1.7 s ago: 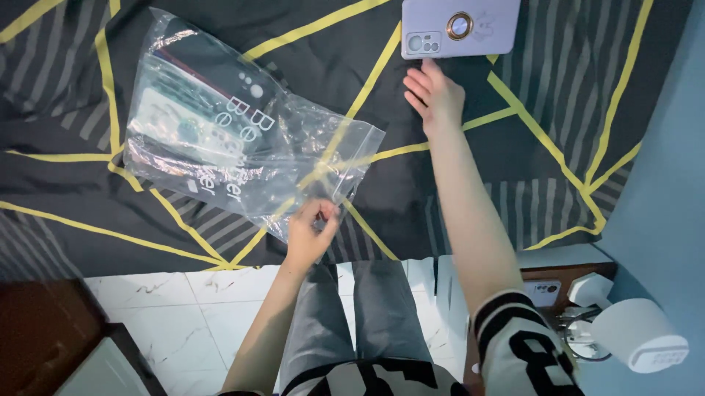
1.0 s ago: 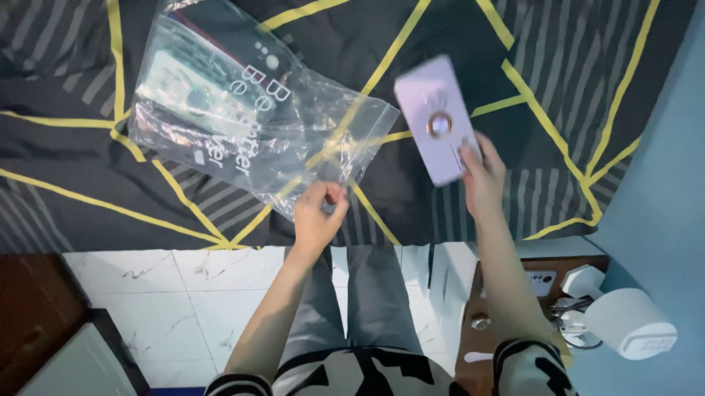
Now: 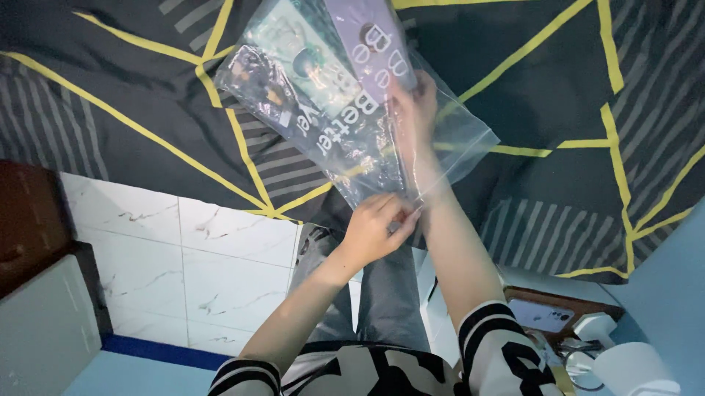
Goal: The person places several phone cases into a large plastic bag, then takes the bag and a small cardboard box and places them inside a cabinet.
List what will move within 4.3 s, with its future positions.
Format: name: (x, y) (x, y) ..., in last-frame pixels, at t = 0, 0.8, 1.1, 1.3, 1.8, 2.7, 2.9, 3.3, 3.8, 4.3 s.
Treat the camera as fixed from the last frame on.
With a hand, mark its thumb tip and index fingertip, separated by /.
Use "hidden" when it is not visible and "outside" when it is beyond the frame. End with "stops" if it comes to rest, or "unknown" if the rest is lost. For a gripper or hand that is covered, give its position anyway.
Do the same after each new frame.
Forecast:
lilac phone case with ring holder: (373, 38) (376, 67) stops
clear zip bag of phone cases: (350, 93) (352, 93) (353, 96) (354, 97) (355, 104) (361, 110) stops
left hand: (416, 211)/(404, 219) (415, 212)/(408, 213) (412, 197)/(409, 193) (408, 188)/(410, 181) (361, 206)/(344, 204) (376, 218)/(374, 214) (378, 217)/(375, 214) (382, 204)/(385, 207) (383, 213)/(380, 210) (382, 212)/(382, 212)
right hand: (389, 80)/(407, 74) (401, 87)/(403, 77) (490, 151)/(490, 147) (476, 121)/(483, 126) (466, 127)/(469, 135) (479, 129)/(480, 133) (482, 127)/(479, 131) (486, 130)/(482, 128) (417, 180)/(426, 184) (403, 187)/(408, 189)

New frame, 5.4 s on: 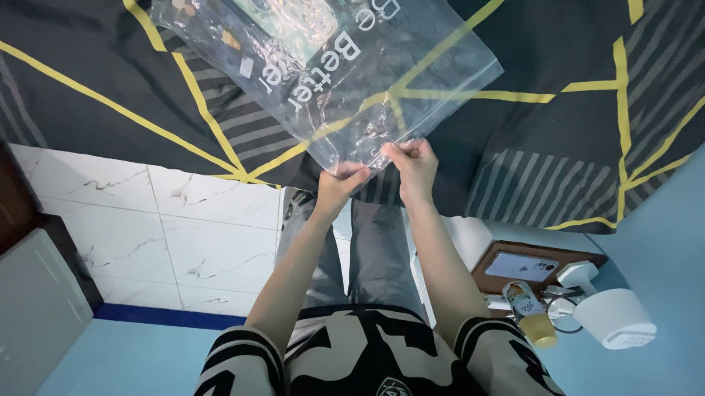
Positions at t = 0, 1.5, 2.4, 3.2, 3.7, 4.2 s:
left hand: (372, 170)/(367, 168) (373, 169)/(366, 169) (363, 164)/(362, 162) (471, 59)/(474, 55) (453, 65)/(462, 76) (457, 65)/(462, 77)
right hand: (387, 143)/(400, 147) (424, 113)/(423, 115) (436, 99)/(437, 103) (441, 106)/(431, 112) (439, 100)/(435, 102) (443, 98)/(438, 93)

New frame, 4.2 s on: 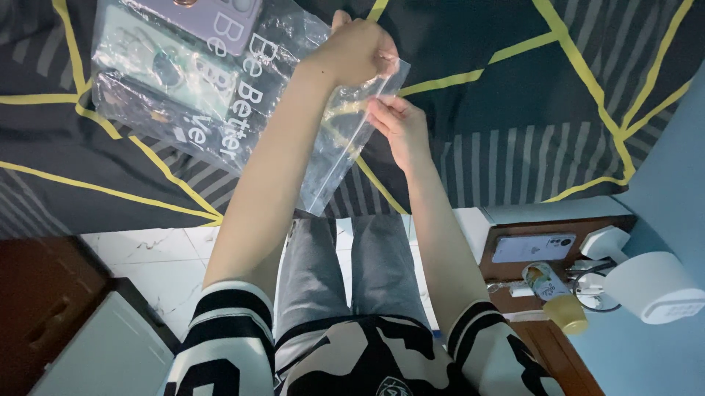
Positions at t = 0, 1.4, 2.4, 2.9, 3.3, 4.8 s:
left hand: (380, 66)/(387, 76) (379, 62)/(388, 69) (370, 53)/(382, 65) (377, 51)/(386, 62) (382, 48)/(388, 61) (389, 86)/(387, 64)
right hand: (372, 103)/(369, 99) (378, 100)/(373, 91) (360, 119)/(364, 115) (359, 122)/(363, 117) (350, 136)/(353, 134) (319, 209)/(329, 212)

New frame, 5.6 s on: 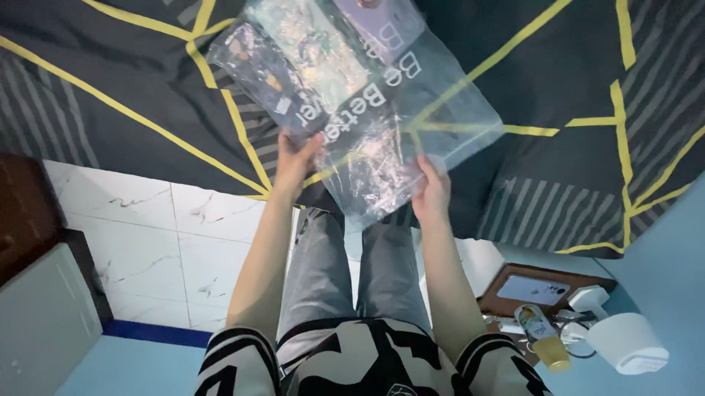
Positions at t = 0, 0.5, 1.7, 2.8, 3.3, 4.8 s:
lilac phone case with ring holder: (380, 17) outside (264, 21) hidden hidden hidden
clear zip bag of phone cases: (358, 99) (328, 52) (331, 75) outside outside hidden
left hand: (321, 133)/(300, 127) (267, 112)/(254, 101) (293, 150)/(266, 121) outside outside unknown
right hand: (418, 157)/(423, 155) (368, 82)/(352, 61) (326, 95)/(375, 65) outside outside outside

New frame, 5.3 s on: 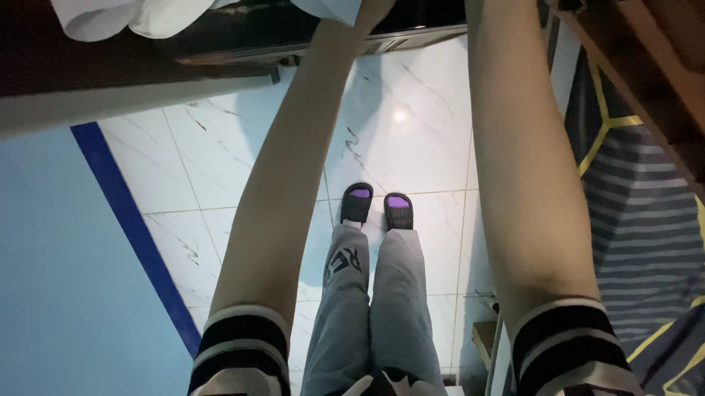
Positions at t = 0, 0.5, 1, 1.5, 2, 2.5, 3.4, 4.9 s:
small brown cardboard box: hidden hidden outside outside outside outside (560, 308) (418, 18)
right hand: (407, 48)/(410, 21) (418, 76)/(421, 39) (559, 267)/(562, 246) (676, 344)/(669, 331) outside outside (559, 319)/(550, 300) (478, 43)/(518, 12)

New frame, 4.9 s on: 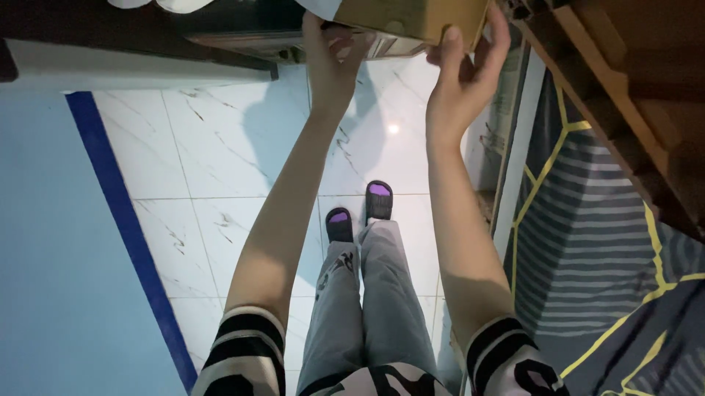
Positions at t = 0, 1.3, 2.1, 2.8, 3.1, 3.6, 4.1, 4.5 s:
small brown cardboard box: (408, 11) hidden outside stops
brown wooden cabinet door: (639, 93) (639, 93) (639, 93) (639, 93) (639, 93) (639, 93) outside outside
left hand: (364, 37)/outside outside (335, 97)/(322, 79) (233, 224)/(223, 183) (226, 240)/(217, 196) (225, 222)/(218, 176) (165, 259)/(173, 202) (146, 304)/(156, 241)

